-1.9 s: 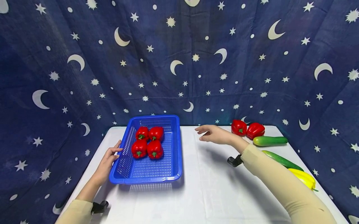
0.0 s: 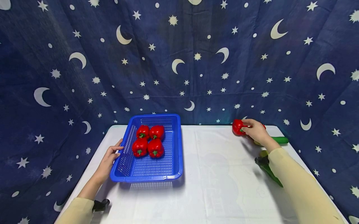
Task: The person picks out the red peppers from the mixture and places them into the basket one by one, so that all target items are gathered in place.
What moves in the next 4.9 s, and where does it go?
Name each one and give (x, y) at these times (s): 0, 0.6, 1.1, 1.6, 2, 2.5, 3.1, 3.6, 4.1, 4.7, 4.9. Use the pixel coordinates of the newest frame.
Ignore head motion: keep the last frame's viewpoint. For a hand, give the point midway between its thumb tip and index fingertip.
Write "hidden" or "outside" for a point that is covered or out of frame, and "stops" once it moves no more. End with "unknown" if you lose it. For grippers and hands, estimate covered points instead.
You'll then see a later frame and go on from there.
red bell pepper: (240, 128) (240, 128) (240, 128) (239, 127) (237, 127) (234, 129) (228, 133) (226, 138) (224, 141) stops
right hand: (245, 125) (248, 123) (246, 124) (244, 125) (242, 127) (237, 127) (230, 130) (227, 135) (227, 138) stops

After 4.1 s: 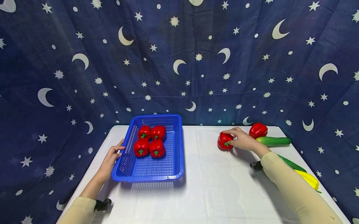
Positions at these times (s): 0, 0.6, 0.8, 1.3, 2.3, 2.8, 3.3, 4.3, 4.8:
red bell pepper: (225, 141) (225, 141) (225, 142) (225, 141) (226, 141) (226, 135) (219, 129) (178, 135) (162, 142)
right hand: (228, 138) (229, 139) (230, 139) (229, 139) (228, 139) (228, 133) (221, 128) (180, 133) (163, 140)

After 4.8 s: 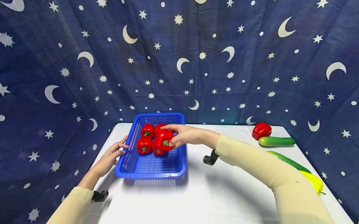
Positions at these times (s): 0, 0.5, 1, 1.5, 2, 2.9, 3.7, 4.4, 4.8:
red bell pepper: (164, 140) (151, 148) (144, 157) (142, 161) (141, 162) stops
right hand: (166, 138) (152, 148) (144, 155) (142, 160) (142, 161) (142, 163) (149, 156) (168, 146) (177, 145)

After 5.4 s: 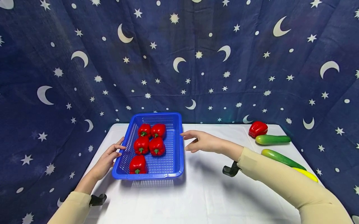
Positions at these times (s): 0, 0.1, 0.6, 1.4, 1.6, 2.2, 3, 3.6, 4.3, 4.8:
red bell pepper: (258, 129) (258, 129) (258, 129) (258, 129) (258, 129) (258, 129) (258, 130) (256, 129) (246, 129) (231, 132)
right hand: (184, 143) (186, 142) (201, 139) (228, 130) (236, 126) (257, 119) (265, 125) (262, 129) (249, 128) (234, 129)

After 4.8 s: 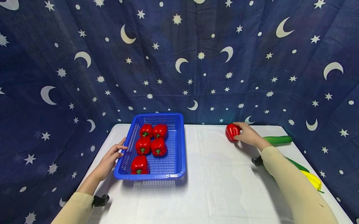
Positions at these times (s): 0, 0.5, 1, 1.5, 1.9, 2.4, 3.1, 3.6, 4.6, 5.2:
right hand: (236, 130) (235, 129) (234, 131) (233, 129) (231, 127) (229, 127) stops

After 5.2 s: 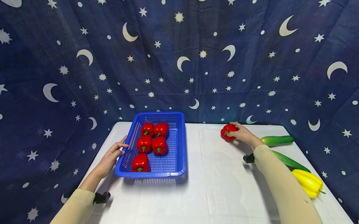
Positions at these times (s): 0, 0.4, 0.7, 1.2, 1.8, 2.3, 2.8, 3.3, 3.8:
red bell pepper: (229, 133) (228, 130) (225, 126) (211, 125) (191, 128) (179, 134) (171, 140) (166, 147) (164, 154)
right hand: (230, 129) (231, 127) (227, 123) (213, 121) (193, 125) (180, 131) (172, 137) (167, 146) (164, 153)

